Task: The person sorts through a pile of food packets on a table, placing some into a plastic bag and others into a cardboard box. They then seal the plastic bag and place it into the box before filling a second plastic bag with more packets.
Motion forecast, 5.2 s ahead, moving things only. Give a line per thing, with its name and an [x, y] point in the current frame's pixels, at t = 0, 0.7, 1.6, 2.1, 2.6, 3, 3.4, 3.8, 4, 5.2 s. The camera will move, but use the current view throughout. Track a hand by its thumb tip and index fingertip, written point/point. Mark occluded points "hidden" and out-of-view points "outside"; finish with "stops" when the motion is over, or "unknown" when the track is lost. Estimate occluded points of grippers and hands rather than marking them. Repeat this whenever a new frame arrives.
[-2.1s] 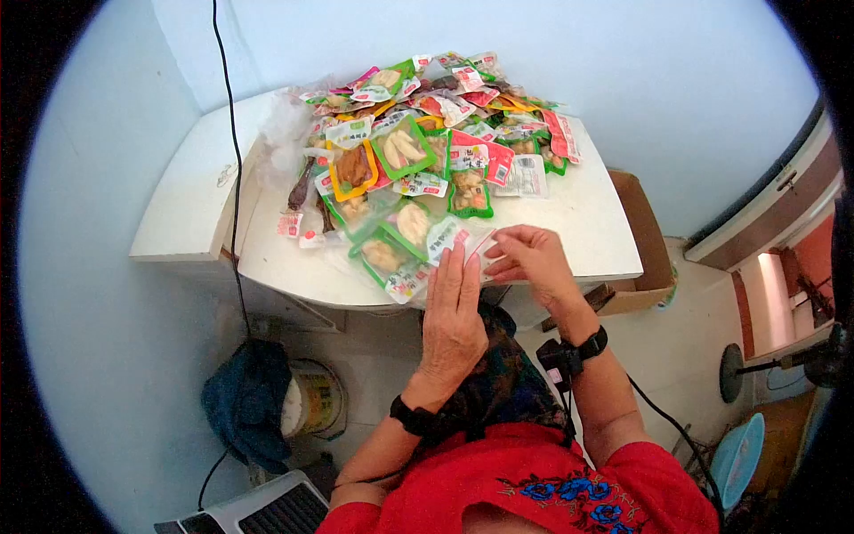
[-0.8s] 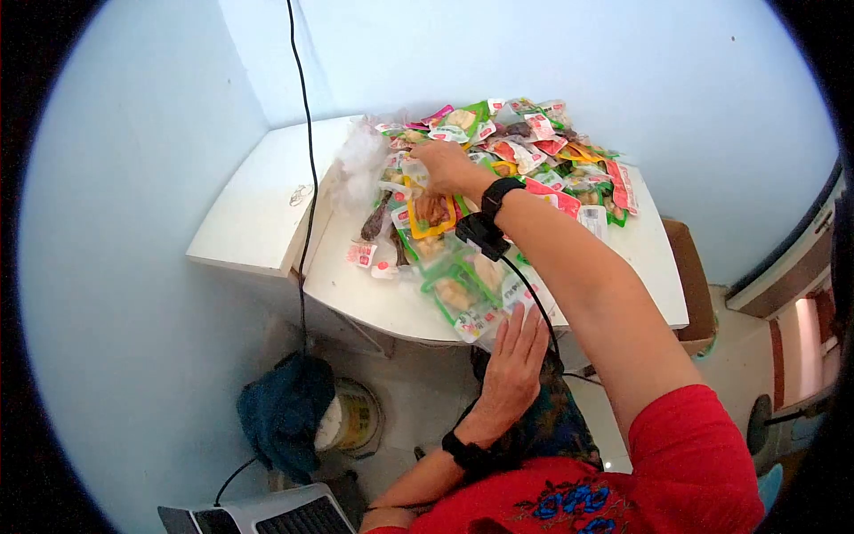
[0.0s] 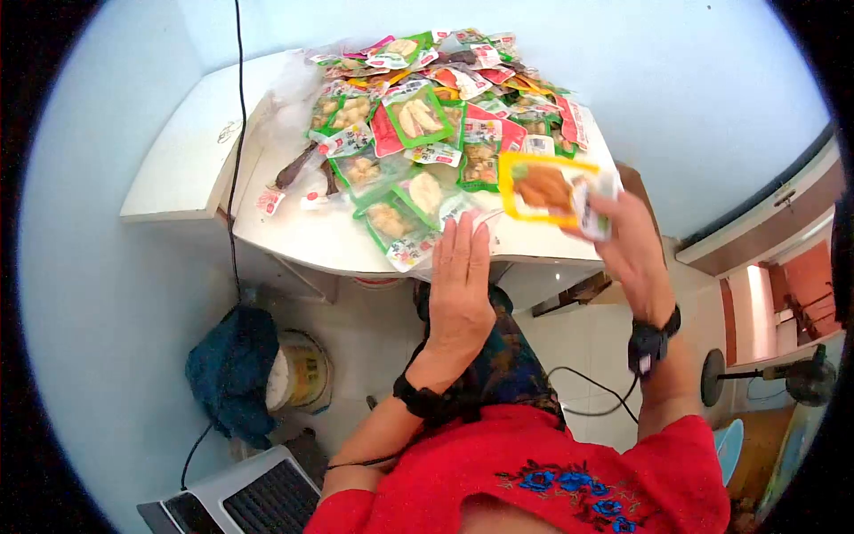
yellow-edged snack packet: [554, 192] [481, 236] [456, 226] [410, 223] [408, 222] [409, 220] [408, 212] stops
left hand: [471, 278]/[481, 227] [490, 274]/[498, 228] [492, 281]/[503, 231] [486, 292]/[512, 241] [429, 261]/[400, 224] [419, 255]/[400, 212] [406, 250]/[403, 206] [408, 243]/[400, 202] [412, 250]/[400, 209] [441, 297]/[441, 274]
right hand: [590, 192]/[578, 180] [516, 254]/[499, 229] [499, 249]/[481, 223] [468, 243]/[457, 232] [453, 247]/[439, 239] [476, 239]/[472, 212] [476, 250]/[477, 229] [460, 282]/[455, 256] [460, 284]/[457, 257] [453, 277]/[445, 256]

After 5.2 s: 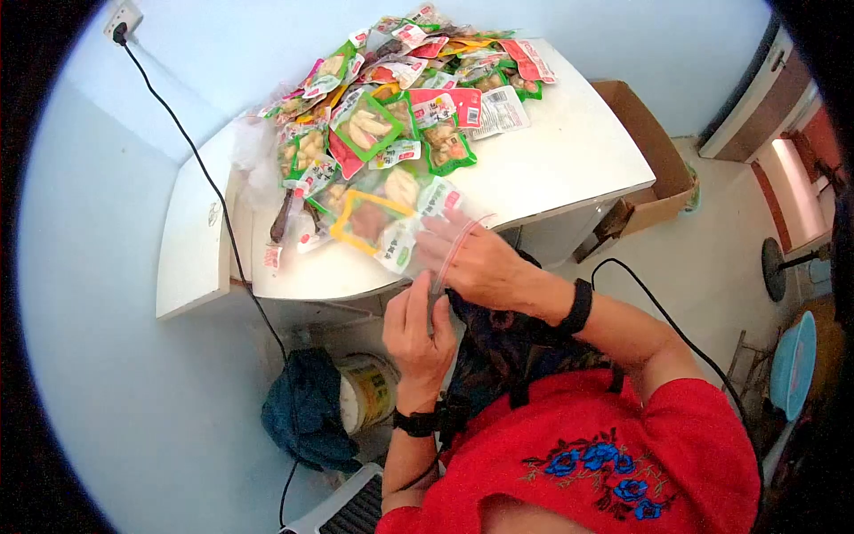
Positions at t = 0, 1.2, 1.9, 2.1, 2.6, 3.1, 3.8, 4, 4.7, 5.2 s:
clear zip bag with snack packets: [403, 220] [409, 173] [511, 142] [508, 136] [518, 132] [544, 134] [547, 144] [529, 140] [543, 147] [529, 157]
yellow-edged snack packet: [376, 227] [380, 214] [484, 175] [481, 170] [490, 162] [490, 163] [490, 165] [490, 166] hidden hidden
left hand: [436, 295]/[426, 274] [330, 162]/[327, 152] [419, 122]/[416, 110] [402, 113]/[407, 108] [460, 90]/[431, 58] [523, 86]/[516, 80] [531, 96]/[524, 91] [486, 96]/[479, 89] [526, 103]/[514, 88] [516, 110]/[504, 111]
right hand: [444, 271]/[429, 253] [490, 101]/[498, 95] [576, 78]/[567, 60] [583, 67]/[573, 55] [585, 68]/[578, 58] [592, 76]/[588, 65] [571, 83]/[560, 89] [571, 81]/[561, 89] [569, 89]/[561, 101] [552, 211]/[539, 189]

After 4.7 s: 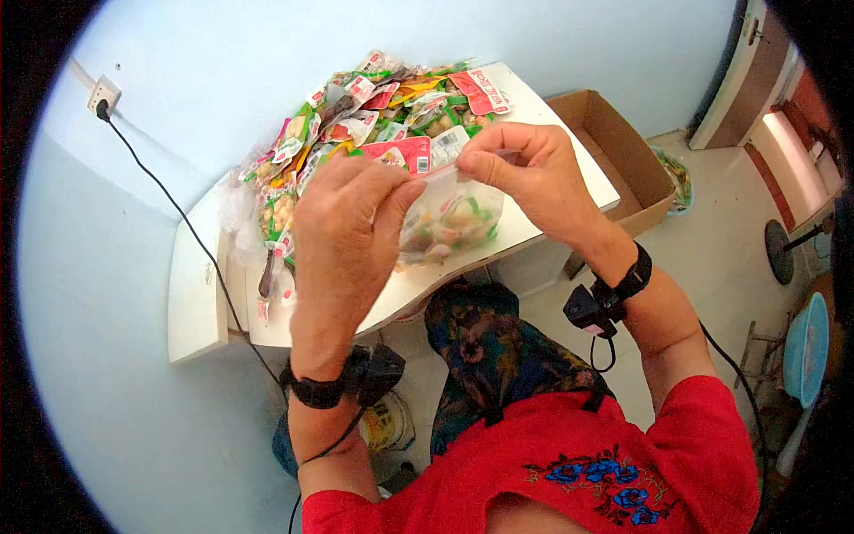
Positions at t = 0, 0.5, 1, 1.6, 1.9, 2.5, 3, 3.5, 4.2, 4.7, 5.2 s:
clear zip bag with snack packets: [447, 218] [453, 217] [454, 246] [469, 198] [617, 102] [593, 131] [586, 145] [581, 144] [582, 131] hidden hidden
yellow-edged snack packet: hidden hidden hidden [434, 223] [584, 79] [577, 120] [569, 134] [567, 134] hidden hidden hidden
left hand: [410, 188]/[398, 176] [407, 194]/[398, 195] [440, 227]/[440, 232] [424, 231]/[430, 232] [508, 264]/[500, 212] [490, 265]/[506, 217] [485, 239]/[522, 201] [488, 258]/[505, 225] [480, 250]/[505, 207] [421, 247]/[400, 213] [259, 254]/[243, 255]
right hand: [460, 158]/[458, 170] [483, 266]/[467, 247] [489, 259]/[486, 205] [514, 200]/[507, 184] [641, 124]/[637, 119] [601, 143]/[611, 151] [591, 150]/[601, 159] [602, 148]/[607, 154] [589, 106]/[590, 104] [524, 192]/[522, 174] [513, 189]/[516, 180]

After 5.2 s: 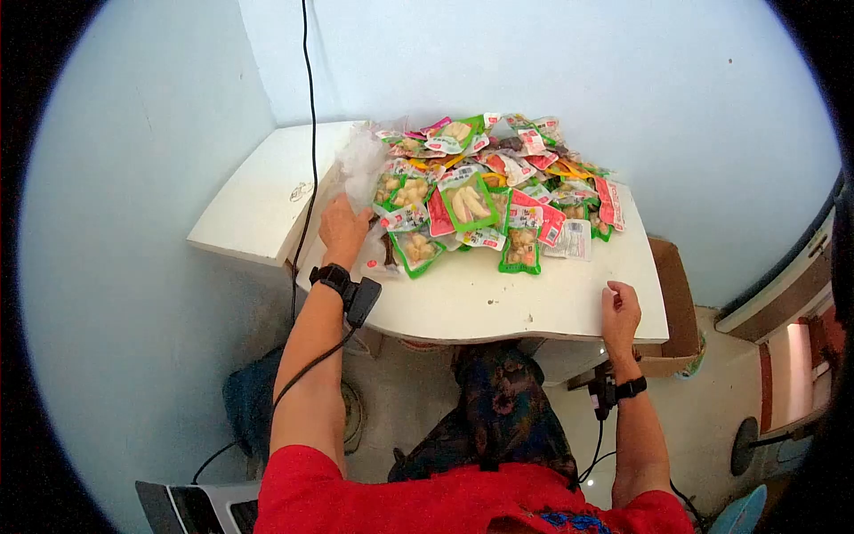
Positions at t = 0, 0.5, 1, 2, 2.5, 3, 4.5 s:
clear zip bag: [355, 180] [357, 167] [358, 153] [550, 345] [547, 308] [535, 326] [451, 304]
left hand: [364, 211]/[347, 201] [342, 185]/[342, 183] [336, 155]/[338, 152] [491, 374]/[498, 368] [476, 339]/[493, 338] [479, 341]/[484, 337] [509, 343]/[502, 330]
right hand: [607, 292]/[611, 286] [607, 294]/[610, 287] [608, 294]/[610, 287] [581, 311]/[573, 303] [609, 312]/[602, 301] [609, 323]/[584, 326] [509, 305]/[495, 306]

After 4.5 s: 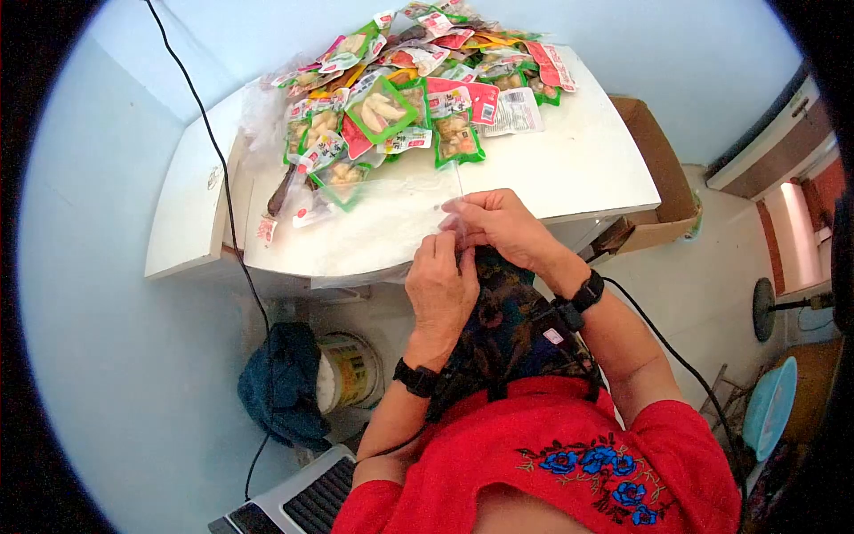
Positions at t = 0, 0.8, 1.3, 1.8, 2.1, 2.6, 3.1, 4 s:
clear zip bag: [387, 227] [385, 222] [387, 230] [384, 232] [378, 233] [378, 234] [383, 231] [353, 227]
left hand: [469, 250]/[455, 238] [458, 250]/[453, 250] [457, 251]/[451, 254] [449, 244]/[446, 247] [443, 243]/[433, 259] [440, 246]/[439, 247] [404, 238]/[399, 239] [398, 241]/[395, 238]
right hand: [454, 207]/[441, 212] [455, 209]/[446, 216] [452, 208]/[443, 216] [442, 218]/[441, 223] [438, 227]/[439, 234] [441, 228]/[439, 230] [451, 229]/[447, 228] [437, 264]/[436, 254]

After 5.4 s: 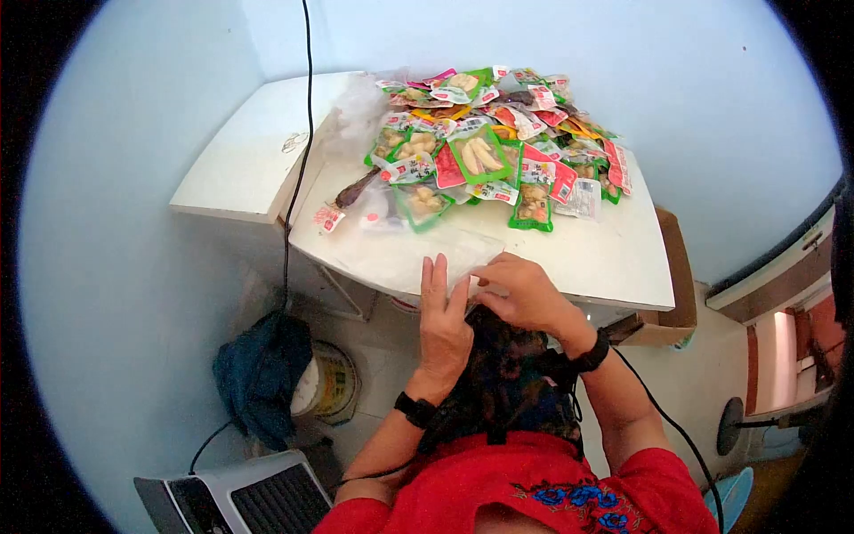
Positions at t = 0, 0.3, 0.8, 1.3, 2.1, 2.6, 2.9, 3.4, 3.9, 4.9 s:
clear zip bag: [420, 247] [397, 256] [310, 270] [388, 205] [372, 204] [380, 218] [392, 221] [408, 234] [400, 229] [414, 231]
dark drumstick packet: [348, 195] [348, 195] [353, 209] [512, 238] [547, 238] [547, 264] [525, 250] [445, 247] [390, 235] [396, 228]
narrow green snack packet: [534, 198] [534, 198] [534, 198] [562, 182] [607, 221] [607, 221] [607, 221] [607, 221] [607, 221] [609, 202]
left hand: [455, 301]/[463, 274] [386, 318]/[386, 276] [314, 350]/[294, 288] [416, 262]/[422, 202] [407, 252]/[409, 196] [421, 256]/[417, 209] [435, 264]/[431, 214] [450, 273]/[450, 229] [451, 275]/[449, 232] [436, 280]/[444, 228]
right hand: [481, 295]/[477, 276] [485, 192]/[482, 180] [377, 234]/[362, 196] [543, 238]/[526, 223] [568, 236]/[569, 232] [574, 268]/[583, 256] [554, 261]/[562, 260] [477, 254]/[468, 241] [430, 248]/[426, 250] [587, 217]/[605, 219]

